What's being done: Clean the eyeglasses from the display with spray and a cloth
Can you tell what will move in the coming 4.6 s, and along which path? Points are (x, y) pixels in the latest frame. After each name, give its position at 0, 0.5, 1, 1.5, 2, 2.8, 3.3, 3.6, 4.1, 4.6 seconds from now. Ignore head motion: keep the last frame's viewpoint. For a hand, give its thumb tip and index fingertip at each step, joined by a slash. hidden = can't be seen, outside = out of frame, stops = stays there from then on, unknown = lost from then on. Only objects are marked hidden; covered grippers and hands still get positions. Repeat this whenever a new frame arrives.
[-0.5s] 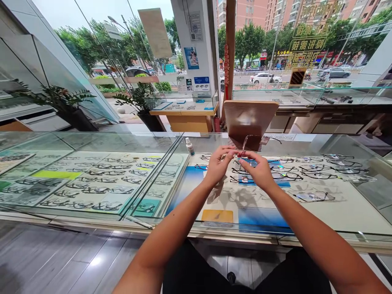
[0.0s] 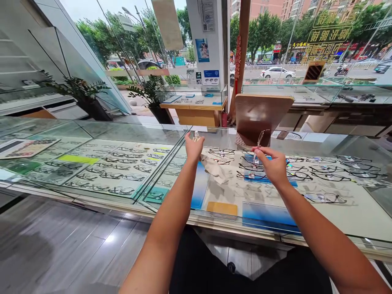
thin-framed eyeglasses: (257, 150) (256, 151) (261, 148) (255, 151) (248, 159) (254, 149) (257, 148) (257, 147) (256, 149) (258, 146)
small white spray bottle: (197, 139) (197, 141) (197, 129) (228, 150) (227, 152) (233, 159) (179, 130) (187, 138) (196, 142) (198, 143)
beige cleaning cloth: (211, 167) (207, 168) (205, 160) (225, 174) (224, 176) (223, 180) (192, 160) stops
left hand: (203, 137)/(191, 131) (203, 144)/(200, 141) (210, 131)/(203, 128) (217, 130)/(231, 159) (238, 146)/(233, 159) (246, 159)/(237, 164) (187, 128)/(183, 130) (193, 139)/(190, 139) (201, 146)/(197, 145) (181, 127)/(179, 131)
right hand: (255, 150)/(252, 149) (255, 150)/(251, 150) (260, 147)/(256, 149) (253, 152)/(249, 157) (245, 161)/(241, 167) (253, 151)/(246, 153) (257, 149)/(250, 150) (257, 149)/(250, 150) (255, 150)/(249, 152) (258, 149)/(251, 150)

